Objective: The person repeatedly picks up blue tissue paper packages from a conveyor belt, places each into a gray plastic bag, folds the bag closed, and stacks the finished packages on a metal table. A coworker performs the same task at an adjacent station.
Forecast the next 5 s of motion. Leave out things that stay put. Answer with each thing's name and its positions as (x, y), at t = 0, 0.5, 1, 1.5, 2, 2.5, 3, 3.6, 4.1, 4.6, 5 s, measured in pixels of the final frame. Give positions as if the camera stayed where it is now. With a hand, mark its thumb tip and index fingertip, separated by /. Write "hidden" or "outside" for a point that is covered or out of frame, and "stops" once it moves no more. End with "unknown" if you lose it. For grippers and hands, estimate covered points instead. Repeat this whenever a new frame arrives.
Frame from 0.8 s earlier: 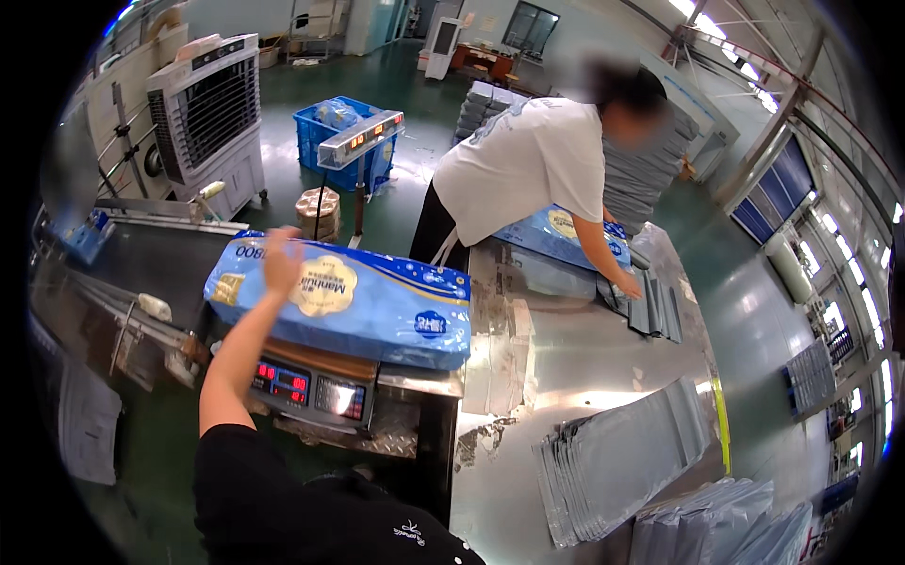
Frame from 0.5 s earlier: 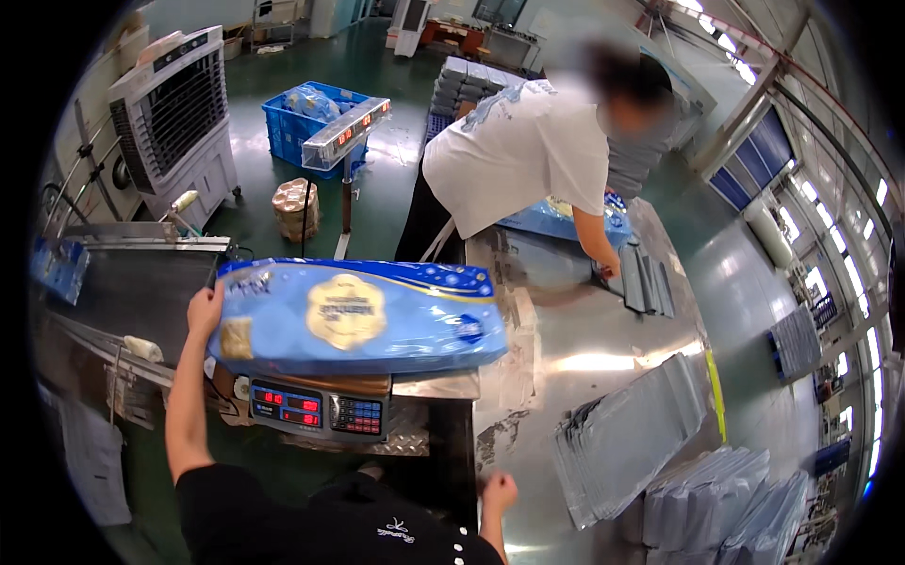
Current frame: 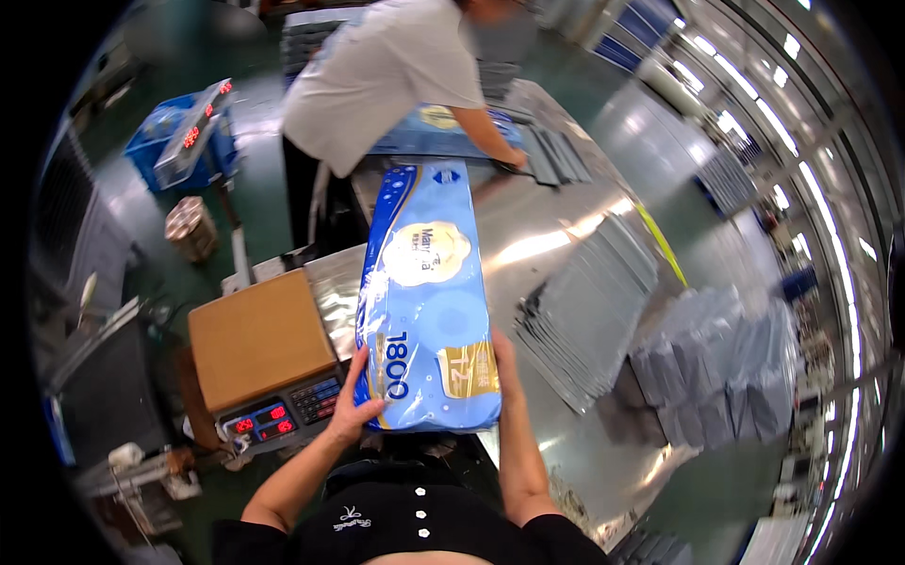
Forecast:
blue tissue paper package: (427, 290) (564, 376) (610, 445) (563, 416) (575, 366) (562, 356) (520, 426) hidden hidden hidden hidden
gray plastic mailer bag: (595, 304) (595, 304) (595, 304) (622, 281) (630, 272) (621, 268) (585, 326) (600, 328) (599, 329) (590, 328) (605, 329)
left hand: (382, 407)/(365, 352) (493, 374)/(487, 366) (565, 361)/(564, 358) (579, 301)/(573, 296) (581, 280)/(586, 277) (571, 277)/(569, 274) (496, 367)/(497, 367) (488, 373)/(483, 377) (486, 389)/(479, 393) (461, 377)/(464, 383) (526, 383)/(540, 386)
right hand: (487, 335)/(472, 323) (607, 406)/(601, 412) (630, 481)/(626, 467) (603, 465)/(583, 456) (606, 393)/(599, 390) (610, 329)/(610, 328) (563, 433)/(557, 426) (560, 457)/(557, 460) (523, 380)/(527, 376) (536, 465)/(539, 456) (580, 506)/(578, 492)

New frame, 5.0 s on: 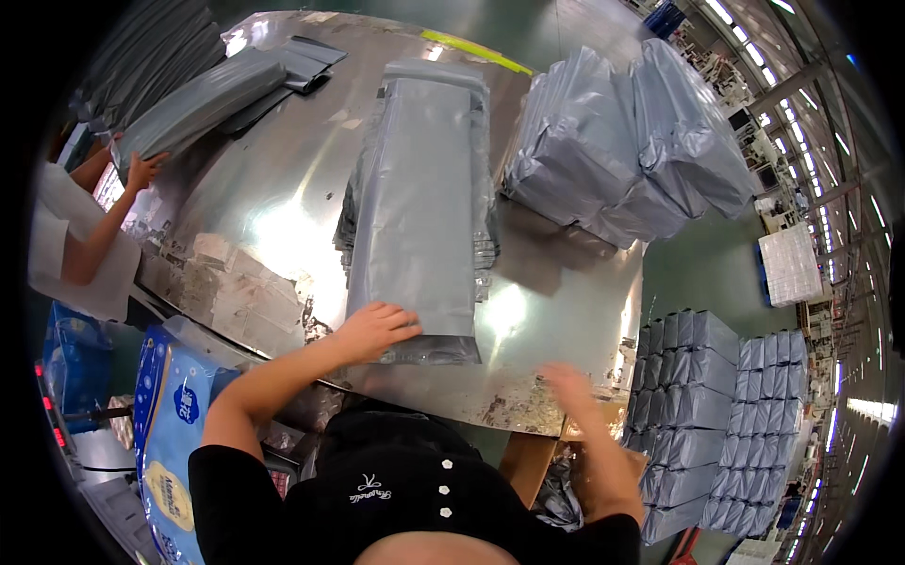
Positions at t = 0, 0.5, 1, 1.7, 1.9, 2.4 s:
gray plastic mailer bag: (421, 215) (428, 187) (438, 166) (632, 94) (568, 117) (568, 117)
left hand: (389, 333)/(404, 324) (340, 306)/(342, 299) (393, 236)/(376, 226) (558, 149)/(549, 123) (441, 320)/(440, 311) (153, 446)/(144, 444)
right hand: (558, 390)/(545, 378) (496, 317)/(492, 313) (482, 244)/(474, 239) (651, 183)/(649, 192) (541, 316)/(548, 317) (452, 284)/(459, 293)

